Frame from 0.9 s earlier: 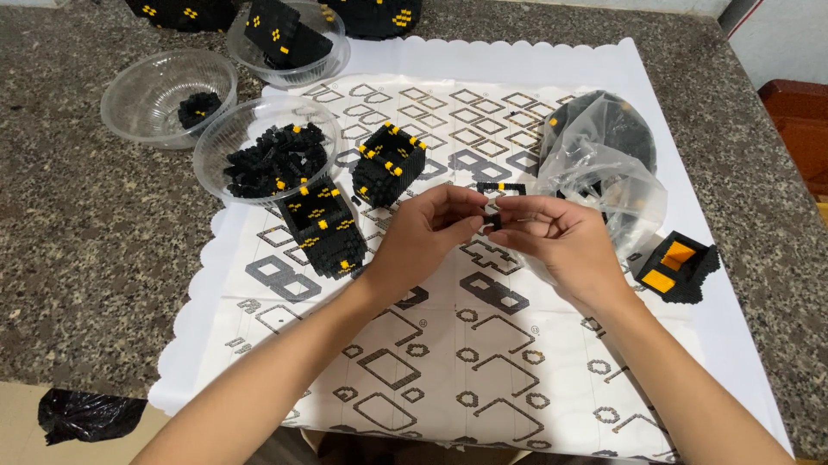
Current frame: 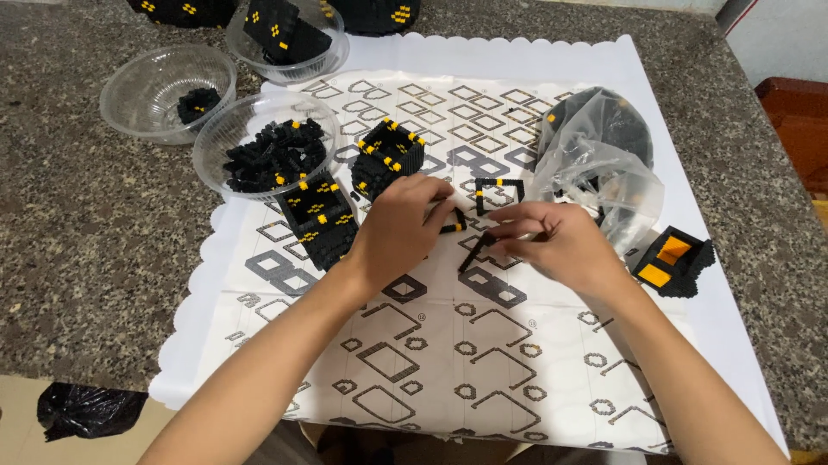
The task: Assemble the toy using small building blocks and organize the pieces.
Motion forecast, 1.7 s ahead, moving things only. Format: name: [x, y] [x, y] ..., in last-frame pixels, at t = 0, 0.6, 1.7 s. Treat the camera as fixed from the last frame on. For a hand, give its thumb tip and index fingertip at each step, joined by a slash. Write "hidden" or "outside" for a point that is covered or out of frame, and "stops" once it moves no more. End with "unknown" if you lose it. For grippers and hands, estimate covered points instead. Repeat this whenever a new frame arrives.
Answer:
thin black block frame with yellow accents: [458, 221] [459, 221] [451, 205]
left hand: [450, 201]/[452, 192] [444, 198]/[449, 187] [471, 240]/[477, 242]

